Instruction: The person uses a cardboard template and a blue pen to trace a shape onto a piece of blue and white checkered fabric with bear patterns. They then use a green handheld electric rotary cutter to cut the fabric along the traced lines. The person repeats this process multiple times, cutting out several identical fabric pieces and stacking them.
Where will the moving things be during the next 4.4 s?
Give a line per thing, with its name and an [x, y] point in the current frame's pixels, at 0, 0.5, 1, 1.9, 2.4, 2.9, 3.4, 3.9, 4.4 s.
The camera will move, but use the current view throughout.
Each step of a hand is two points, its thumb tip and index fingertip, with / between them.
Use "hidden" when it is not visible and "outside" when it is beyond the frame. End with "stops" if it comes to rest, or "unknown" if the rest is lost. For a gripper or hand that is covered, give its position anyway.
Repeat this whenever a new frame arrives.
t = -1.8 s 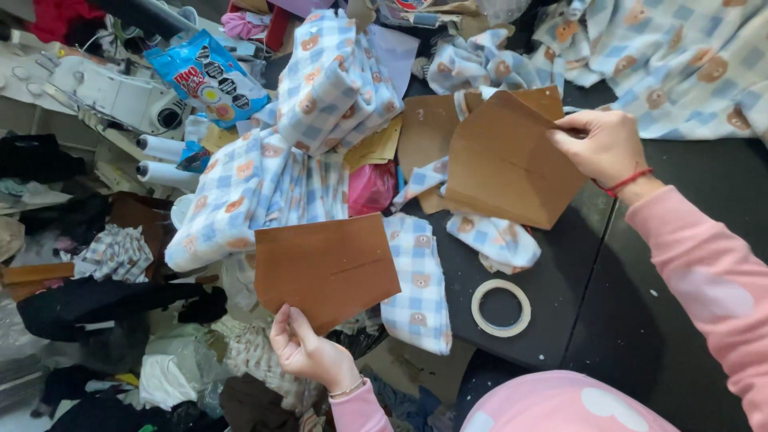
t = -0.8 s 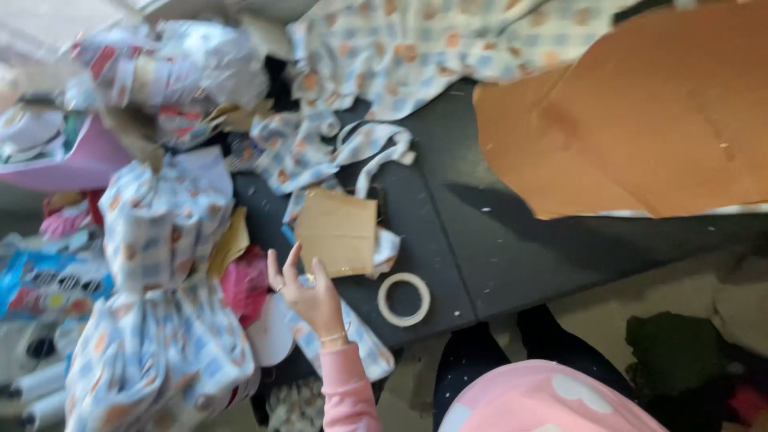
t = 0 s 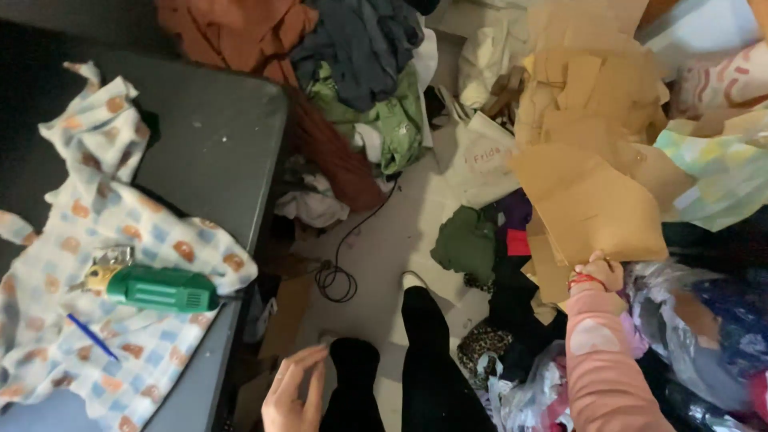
bunch of large cardboard pattern pieces: [594, 204] [667, 169] [592, 173] hidden hidden hidden hidden hidden hidden
green electric rotary cutter: [154, 287] [154, 287] [154, 287] [41, 270] [146, 127] outside stops
large checkered bear-print fabric: [108, 300] [108, 300] [108, 300] [108, 300] [46, 276] [100, 248] [103, 244] [58, 275] [61, 275]
left hand: [315, 363]/[320, 355] [361, 307]/[370, 305] [370, 302]/[372, 295] outside outside outside outside outside outside
right hand: [593, 261]/[601, 254] [656, 217]/[660, 215] [540, 212]/[537, 205] [112, 250]/[91, 207] [211, 115]/[214, 97] [213, 195]/[225, 184] [211, 160]/[216, 154] [173, 273]/[163, 270] [199, 258]/[198, 254]

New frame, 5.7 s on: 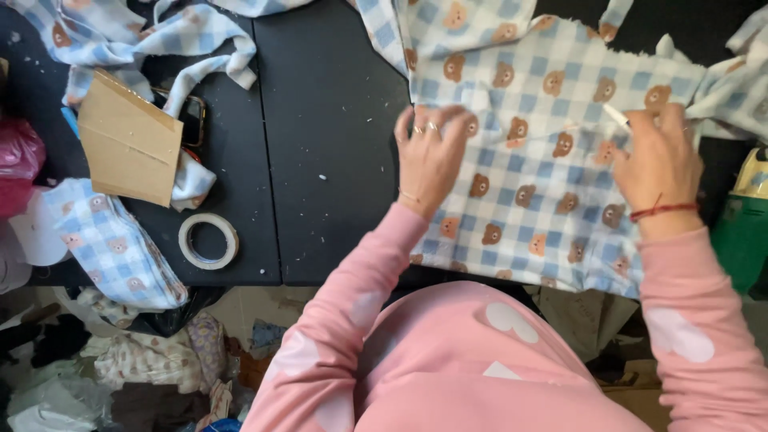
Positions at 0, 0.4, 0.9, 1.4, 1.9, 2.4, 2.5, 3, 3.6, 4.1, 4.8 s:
small brown cardboard template: [130, 142] [130, 142] [130, 142] [421, 177] [509, 242] [499, 222] [498, 224] [494, 259] [494, 259] [494, 259] [487, 236]
blue pen with white cap: [626, 125] [539, 202] [561, 182] [611, 222] [573, 233] [560, 222] [556, 220] [591, 228] [602, 266] [659, 117] [571, 231]
large checkered bear-print fabric: [540, 150] [554, 153] [554, 153] [554, 153] [554, 153] [554, 153] [554, 153] [568, 163] [551, 173] stops
left hand: [467, 133]/[472, 121] [443, 198]/[444, 170] [202, 180]/[162, 167] [372, 216]/[380, 235] [456, 262]/[461, 268] [411, 240]/[409, 234] [410, 238]/[406, 229] [423, 236]/[411, 226] [412, 259]/[399, 248] [429, 114]/[418, 100] [427, 224]/[414, 222]
right hand: [610, 144]/[617, 124] [522, 208]/[524, 210] [537, 185]/[534, 190] [629, 174]/[592, 180] [544, 224]/[545, 212] [537, 221]/[545, 222] [536, 221]/[548, 215] [565, 227]/[582, 221] [602, 273]/[607, 270] [656, 135]/[659, 131] [551, 233]/[550, 236]

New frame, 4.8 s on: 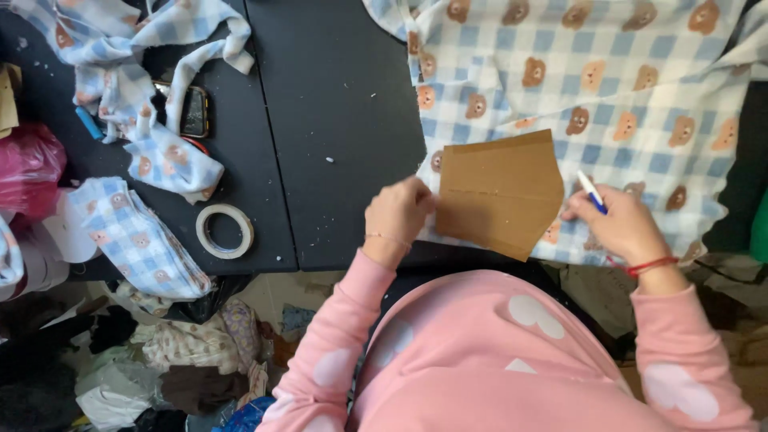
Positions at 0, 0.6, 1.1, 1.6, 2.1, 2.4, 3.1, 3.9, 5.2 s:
small brown cardboard template: [499, 194] [493, 189] [492, 184] [494, 179] stops
blue pen with white cap: [595, 197] [588, 196] [586, 196] [617, 182] [453, 160] [479, 105] [570, 120] [586, 195] [504, 238]
left hand: [437, 196]/[423, 195] [446, 193]/[428, 190] [442, 191]/[422, 187] [487, 223]/[495, 193] [487, 226]/[499, 198] [487, 223]/[500, 192] [475, 193]/[489, 153] [531, 195]/[539, 186] [450, 198]/[454, 194]
right hand: [573, 200]/[572, 203] [556, 198]/[562, 198] [555, 194]/[557, 196] [619, 169]/[593, 178] [448, 171]/[443, 170] [468, 117]/[465, 116] [550, 118]/[550, 116] [574, 190]/[581, 176] [494, 243]/[490, 230]

